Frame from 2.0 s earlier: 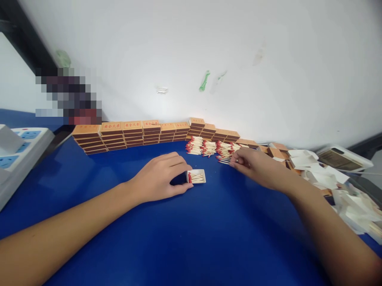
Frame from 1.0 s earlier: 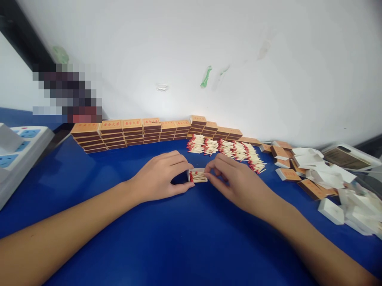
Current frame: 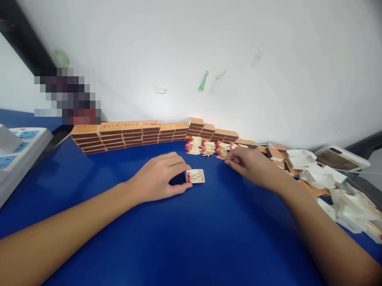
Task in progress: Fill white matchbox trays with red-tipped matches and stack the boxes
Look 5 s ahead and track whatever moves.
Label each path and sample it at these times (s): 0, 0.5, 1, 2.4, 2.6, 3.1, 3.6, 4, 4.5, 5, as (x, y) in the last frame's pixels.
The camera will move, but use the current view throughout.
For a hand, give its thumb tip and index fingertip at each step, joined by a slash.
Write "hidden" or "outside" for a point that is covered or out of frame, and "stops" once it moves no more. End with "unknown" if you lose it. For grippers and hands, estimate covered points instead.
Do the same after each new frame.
red-tipped match: hidden hidden (220, 159) (217, 164) (210, 167) (195, 173) hidden hidden hidden hidden
right hand: (229, 161)/(231, 164) (228, 160)/(228, 162) (225, 158)/(226, 163) (220, 163)/(223, 167) (212, 166)/(215, 169) (203, 171)/(203, 172) (226, 165)/(233, 169) (224, 158)/(225, 160) (223, 157)/(224, 161) (228, 157)/(230, 162)

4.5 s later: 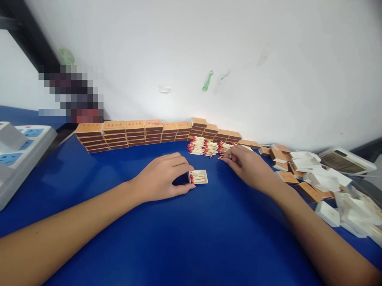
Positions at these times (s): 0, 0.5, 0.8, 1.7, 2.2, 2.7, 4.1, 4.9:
red-tipped match: (222, 159) (222, 159) (221, 159) (198, 174) hidden hidden hidden hidden
red-tipped match: hidden hidden hidden hidden hidden hidden (222, 157) (199, 172)
right hand: (226, 158)/(227, 162) (231, 158)/(232, 163) (228, 157)/(229, 163) (202, 173)/(201, 176) (230, 154)/(229, 158) (233, 156)/(234, 159) (227, 157)/(227, 161) (208, 172)/(207, 175)

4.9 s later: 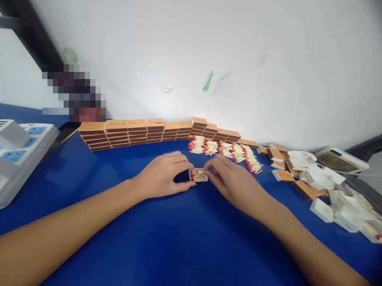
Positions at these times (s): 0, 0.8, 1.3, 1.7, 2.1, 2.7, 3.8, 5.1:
red-tipped match: hidden hidden hidden (219, 165) (219, 165) (219, 165) (198, 173) (199, 173)
right hand: (207, 170)/(206, 173) (212, 163)/(210, 164) (214, 157)/(214, 159) (222, 156)/(224, 159) (222, 160)/(223, 161) (226, 159)/(225, 163) (203, 173)/(201, 175) (207, 173)/(206, 176)

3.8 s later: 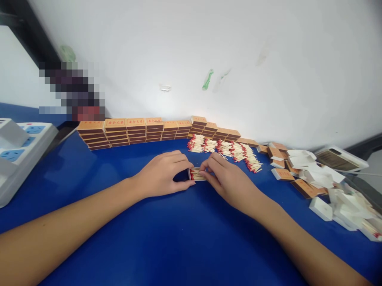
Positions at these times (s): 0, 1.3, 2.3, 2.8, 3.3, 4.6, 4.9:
red-tipped match: hidden hidden (217, 161) (198, 174) (196, 173) hidden hidden
right hand: (203, 171)/(201, 174) (207, 171)/(206, 175) (223, 158)/(223, 161) (207, 173)/(205, 177) (205, 174)/(201, 176) (217, 158)/(219, 161) (213, 162)/(213, 166)

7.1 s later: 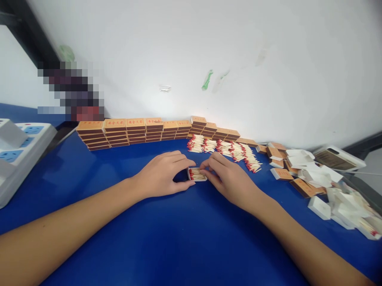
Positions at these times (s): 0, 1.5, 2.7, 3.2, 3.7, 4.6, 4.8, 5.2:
red-tipped match: hidden (212, 157) (212, 154) (210, 154) (210, 157) (196, 170) (196, 171) hidden
left hand: (194, 181)/(196, 168) (194, 181)/(196, 170) (192, 181)/(198, 160) (192, 181)/(198, 162) (193, 181)/(198, 162) (193, 182)/(201, 155) stops
right hand: (205, 170)/(202, 172) (217, 158)/(219, 161) (214, 155)/(216, 155) (215, 153)/(213, 153) (215, 155)/(216, 158) (204, 169)/(203, 172) (203, 170)/(201, 172) (208, 168)/(207, 172)

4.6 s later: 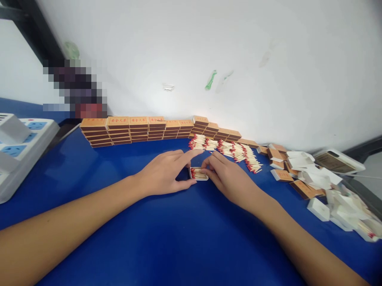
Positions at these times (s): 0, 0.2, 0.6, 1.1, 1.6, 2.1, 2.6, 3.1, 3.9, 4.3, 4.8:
red-tipped match: hidden hidden hidden hidden (213, 152) (211, 152) (210, 151) (212, 153) (198, 170) stops
left hand: (195, 181)/(203, 154) (195, 180)/(203, 154) (193, 180)/(203, 155) (193, 180)/(203, 154) (193, 180)/(202, 155) (193, 180)/(202, 155) (193, 180)/(203, 155) (193, 180)/(202, 155) (195, 179)/(203, 155) (195, 180)/(201, 155) (196, 180)/(194, 174)
right hand: (205, 169)/(204, 171) (205, 169)/(202, 171) (210, 167)/(208, 171) (215, 157)/(215, 157) (218, 153)/(218, 155) (216, 150)/(216, 154) (215, 150)/(214, 153) (216, 154)/(216, 157) (202, 168)/(200, 172) (209, 172)/(204, 174) (207, 172)/(201, 172)

